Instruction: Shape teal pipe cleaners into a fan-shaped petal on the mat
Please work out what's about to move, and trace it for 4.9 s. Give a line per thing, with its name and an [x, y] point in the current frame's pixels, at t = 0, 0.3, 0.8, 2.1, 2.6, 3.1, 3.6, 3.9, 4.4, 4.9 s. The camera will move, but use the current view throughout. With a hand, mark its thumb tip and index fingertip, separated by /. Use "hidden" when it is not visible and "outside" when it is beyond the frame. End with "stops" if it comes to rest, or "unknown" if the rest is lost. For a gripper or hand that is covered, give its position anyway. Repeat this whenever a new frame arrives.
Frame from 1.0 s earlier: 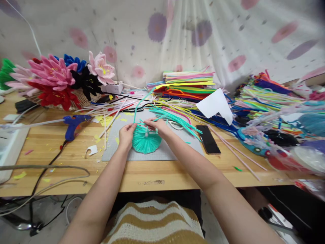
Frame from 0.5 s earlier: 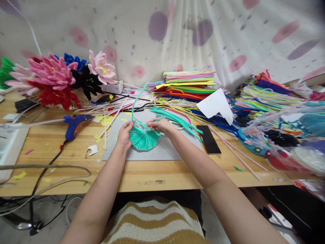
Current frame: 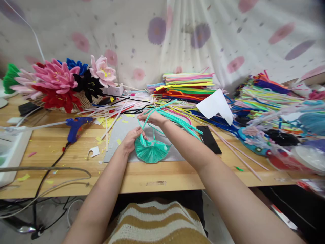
teal pipe-cleaner fan petal: [151, 150] [153, 154] [148, 145] [148, 144] [147, 145] [149, 147] [146, 146] stops
left hand: [144, 130]/[143, 130] [148, 131]/[146, 133] [138, 127]/[136, 128] [140, 126]/[135, 128] [140, 127]/[135, 128] [144, 130]/[141, 130] [140, 126]/[139, 128] [137, 125]/[135, 124] stops
right hand: [138, 120]/[138, 118] [129, 123]/[130, 121] [137, 126]/[138, 123] [146, 127]/[149, 127] [146, 133]/[152, 131] [149, 142]/[153, 136] [147, 136]/[147, 134] [146, 131]/[144, 129] stops

